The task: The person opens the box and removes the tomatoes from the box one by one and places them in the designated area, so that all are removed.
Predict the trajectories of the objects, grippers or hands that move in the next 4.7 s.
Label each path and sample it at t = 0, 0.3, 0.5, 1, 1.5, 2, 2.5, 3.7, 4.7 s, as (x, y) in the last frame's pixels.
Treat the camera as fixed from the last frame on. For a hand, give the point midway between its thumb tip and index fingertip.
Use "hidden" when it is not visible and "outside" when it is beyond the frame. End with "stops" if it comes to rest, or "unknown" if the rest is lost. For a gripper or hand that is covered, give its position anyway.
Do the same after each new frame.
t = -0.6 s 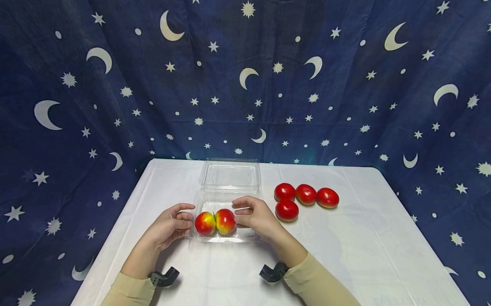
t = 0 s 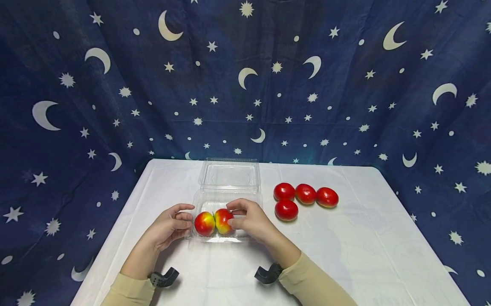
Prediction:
red and yellow tomato with green stem: (224, 221) (224, 219) (223, 219) (224, 218) (224, 217) (225, 215) (228, 213) (244, 211) (269, 210)
right hand: (228, 216) (226, 217) (225, 216) (225, 216) (225, 214) (227, 212) (231, 210) (250, 209) (276, 208)

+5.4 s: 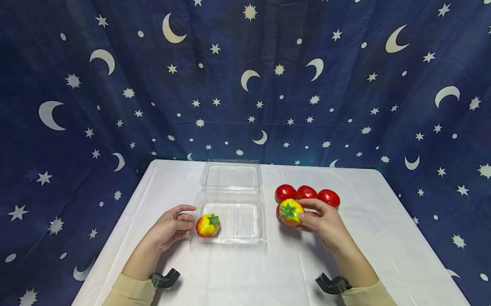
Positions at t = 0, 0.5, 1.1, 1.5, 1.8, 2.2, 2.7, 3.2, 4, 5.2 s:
red and yellow tomato with green stem: (292, 212) (305, 211) (313, 213) stops
right hand: (300, 210) (313, 208) (321, 209) (322, 212) (321, 212) (320, 211) (321, 211) (322, 210) (322, 210) (331, 208)

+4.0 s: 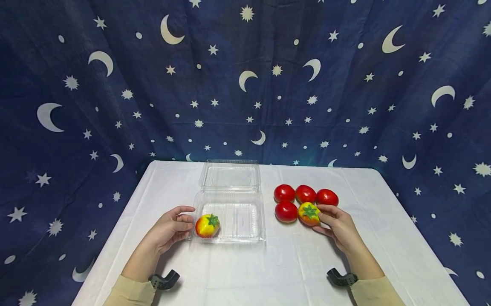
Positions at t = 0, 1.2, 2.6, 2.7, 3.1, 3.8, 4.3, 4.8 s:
right hand: (320, 210) (329, 208) (286, 209) (283, 208) (268, 208) (249, 210) (239, 213) (231, 213)

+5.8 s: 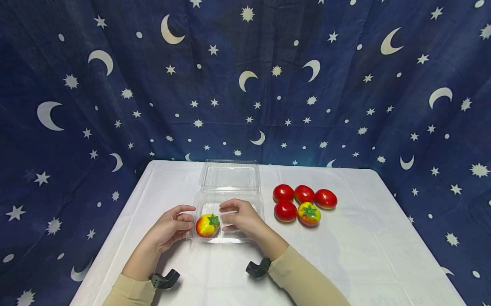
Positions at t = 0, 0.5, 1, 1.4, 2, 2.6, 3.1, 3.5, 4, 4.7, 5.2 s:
red and yellow tomato with green stem: (207, 225) (207, 225) (207, 225) (207, 225) (208, 225) (209, 225) (210, 223) (212, 217) (217, 214) (227, 213) (237, 212)
right hand: (222, 215) (217, 219) (215, 221) (215, 222) (214, 222) (215, 222) (217, 220) (220, 214) (224, 212) (236, 210) (246, 210)

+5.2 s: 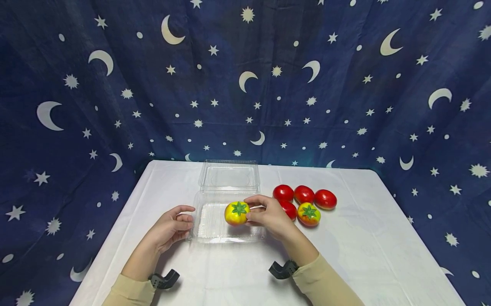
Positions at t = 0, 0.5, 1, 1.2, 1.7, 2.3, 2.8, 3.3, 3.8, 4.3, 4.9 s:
red and yellow tomato with green stem: (237, 212) (247, 211) (257, 210) (263, 210) (277, 209) (292, 209) (305, 210) (320, 210) (331, 213) (335, 215) (335, 218)
right hand: (245, 211) (256, 210) (268, 209) (273, 208) (288, 208) (303, 209) (316, 209) (331, 209) (340, 212) (345, 215) (346, 220)

